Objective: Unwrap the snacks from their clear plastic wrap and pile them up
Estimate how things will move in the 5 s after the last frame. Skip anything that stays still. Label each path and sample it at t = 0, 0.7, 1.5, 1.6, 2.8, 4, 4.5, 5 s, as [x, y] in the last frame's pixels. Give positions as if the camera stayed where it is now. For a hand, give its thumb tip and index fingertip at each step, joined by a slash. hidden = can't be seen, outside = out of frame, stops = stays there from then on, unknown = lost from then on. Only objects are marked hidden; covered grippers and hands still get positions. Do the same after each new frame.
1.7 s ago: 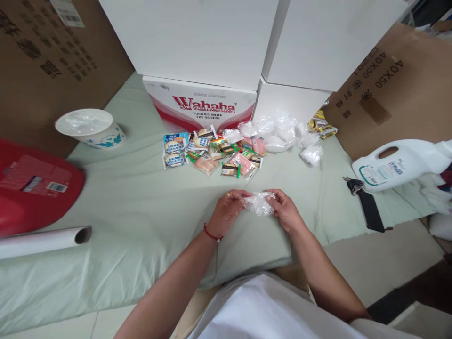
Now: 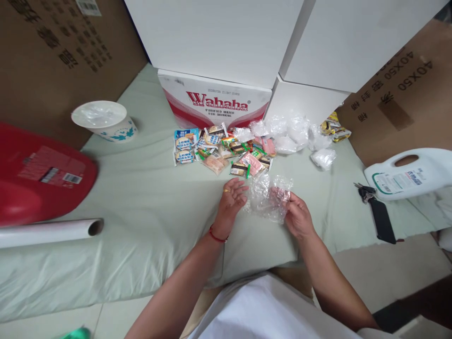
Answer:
clear plastic wrap sheet: [268, 197] [275, 191] [279, 190] [277, 190] [266, 187] [262, 194] [277, 191] [277, 190]
left hand: [246, 196]/[239, 183] [248, 198]/[253, 200] [257, 204]/[251, 209] [257, 204]/[251, 210] [259, 205]/[256, 209] [255, 212]/[252, 214] [254, 214]/[250, 217] [242, 189]/[252, 192]
right hand: [281, 203]/[277, 194] [293, 190]/[289, 184] [271, 187]/[276, 192] [272, 187]/[276, 191] [285, 187]/[281, 183] [267, 202]/[267, 204] [314, 188]/[313, 189] [307, 190]/[307, 192]

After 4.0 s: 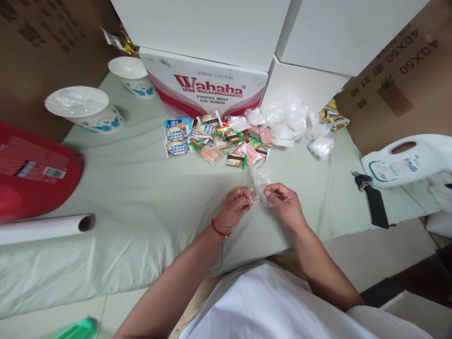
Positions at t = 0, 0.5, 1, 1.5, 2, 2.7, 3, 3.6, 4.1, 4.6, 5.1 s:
clear plastic wrap sheet: [259, 186] [276, 182] [273, 183] [269, 188] [255, 197] [242, 208] [239, 213] [248, 215] [239, 207] [218, 221] [219, 221]
left hand: [252, 202]/[249, 204] [251, 205]/[248, 208] [238, 180]/[248, 183] [244, 184]/[243, 190] [205, 185]/[206, 196] [217, 203]/[221, 198] [211, 195]/[209, 213] [204, 183]/[217, 202] [213, 191]/[212, 197] [179, 182]/[182, 190] [208, 236]/[223, 202]
right hand: [264, 192]/[265, 194] [312, 176]/[311, 178] [305, 178]/[304, 181] [301, 182]/[300, 184] [295, 198]/[297, 201] [219, 199]/[217, 194] [217, 201]/[215, 201] [233, 204]/[229, 204] [236, 209]/[230, 210] [237, 263]/[230, 265] [242, 238]/[237, 240]

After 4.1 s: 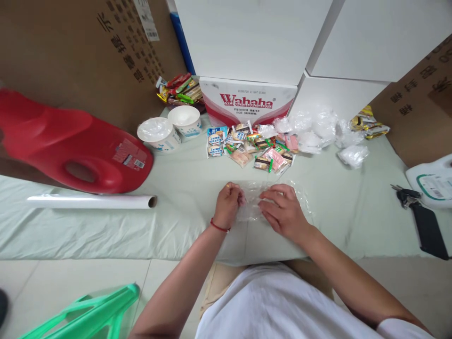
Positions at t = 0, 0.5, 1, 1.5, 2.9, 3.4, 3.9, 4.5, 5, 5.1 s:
clear plastic wrap sheet: [265, 202] [246, 213] [249, 212] [254, 212] [266, 217] [259, 199] stops
white paper cup with teal print: [158, 134] [158, 134] [158, 134] [158, 134] [158, 134] [158, 134] [160, 129] [262, 138] [290, 169] [291, 172]
white paper cup with teal print: [185, 121] [185, 121] [185, 121] [185, 121] [185, 121] [185, 121] [189, 113] [309, 126] [337, 167] [334, 172]
crumpled plastic wrap wad: [155, 129] [155, 129] [155, 129] [155, 129] [155, 129] [155, 129] [191, 132] [262, 137] [290, 169] [292, 172]
crumpled plastic wrap wad: hidden hidden hidden hidden hidden hidden hidden [295, 136] [325, 178] [328, 174]
left hand: [243, 188]/[241, 193] [215, 177]/[217, 185] [238, 224]/[253, 195] [225, 190]/[227, 198] [241, 195]/[240, 180] [202, 168]/[204, 166] [188, 128]/[187, 130] [277, 156]/[280, 154] [304, 190]/[310, 189] [304, 194]/[309, 193]
right hand: [262, 204]/[257, 204] [259, 255]/[253, 256] [265, 234]/[260, 235] [287, 231]/[283, 237] [301, 184]/[298, 186] [233, 221]/[225, 209] [237, 215]/[233, 208] [245, 214]/[244, 214] [347, 194]/[336, 188] [328, 190]/[323, 179]

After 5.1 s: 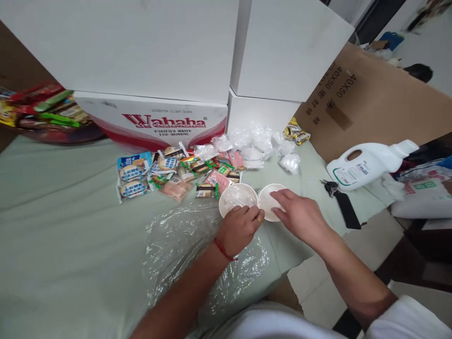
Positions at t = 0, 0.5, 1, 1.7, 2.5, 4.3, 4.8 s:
white paper cup with teal print: [237, 200] [238, 193] [236, 191] [234, 189] [237, 189] [313, 153] [300, 132]
white paper cup with teal print: [272, 202] [267, 209] [267, 209] [267, 209] [267, 209] [318, 150] [304, 129]
crumpled plastic wrap wad: [238, 198] [238, 191] [237, 190] [264, 175] [289, 161] stops
crumpled plastic wrap wad: [273, 190] [280, 172] [285, 157] [271, 170] stops
left hand: [256, 217]/[261, 213] [254, 213]/[257, 210] [247, 208]/[257, 201] [244, 210]/[249, 213] [238, 206]/[246, 200] [216, 191]/[219, 193] [220, 194]/[222, 194]
right hand: [276, 208]/[270, 197] [265, 216]/[260, 211] [280, 161]/[287, 147] [242, 200]/[238, 197] [291, 146]/[293, 139] [317, 160]/[318, 163] [301, 137]/[302, 137]

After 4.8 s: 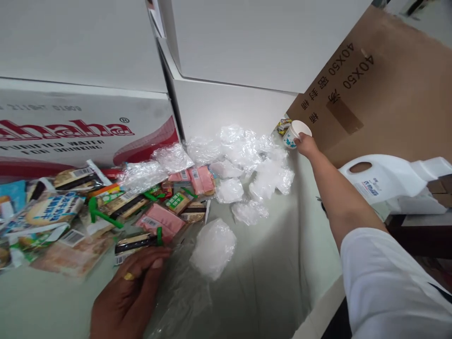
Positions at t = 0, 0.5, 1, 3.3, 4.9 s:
whitish plastic wrap bundle: [213, 248] [213, 248] [215, 233] hidden [209, 178]
translucent red plastic bowl: outside outside outside outside [307, 157]
bunch of colorful snack bars: outside outside outside [52, 200] [71, 198]
left hand: [162, 262]/[170, 255] [153, 266]/[167, 261] [18, 275]/[48, 264] [111, 241]/[133, 233] [105, 262]/[109, 279]
right hand: [295, 140]/[296, 139] [301, 135]/[308, 126] [225, 246]/[212, 231] unknown

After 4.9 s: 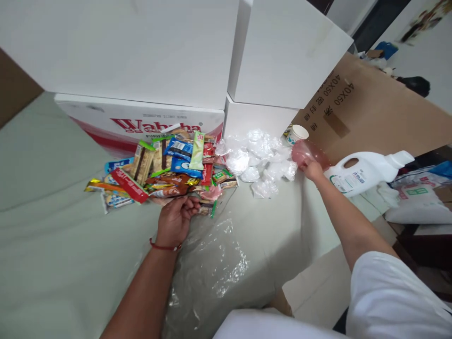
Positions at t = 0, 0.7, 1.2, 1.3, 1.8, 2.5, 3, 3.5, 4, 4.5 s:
clear plastic wrap sheet: [208, 264] [208, 264] [208, 264] [208, 264] [210, 272] [211, 289] [226, 276] [215, 296] stops
translucent red plastic bowl: [307, 154] [302, 142] stops
blue snack packet: [185, 168] [178, 170] [188, 166] [189, 167] [186, 172] [189, 201] [189, 201] [190, 200] [202, 201] [258, 209]
left hand: [189, 196]/[189, 207] [191, 196]/[190, 204] [187, 195]/[193, 208] [187, 195]/[195, 206] [184, 207]/[189, 210] [207, 231]/[204, 237] [203, 238]/[211, 228] stops
right hand: [301, 165]/[300, 164] [292, 149]/[289, 145] unknown

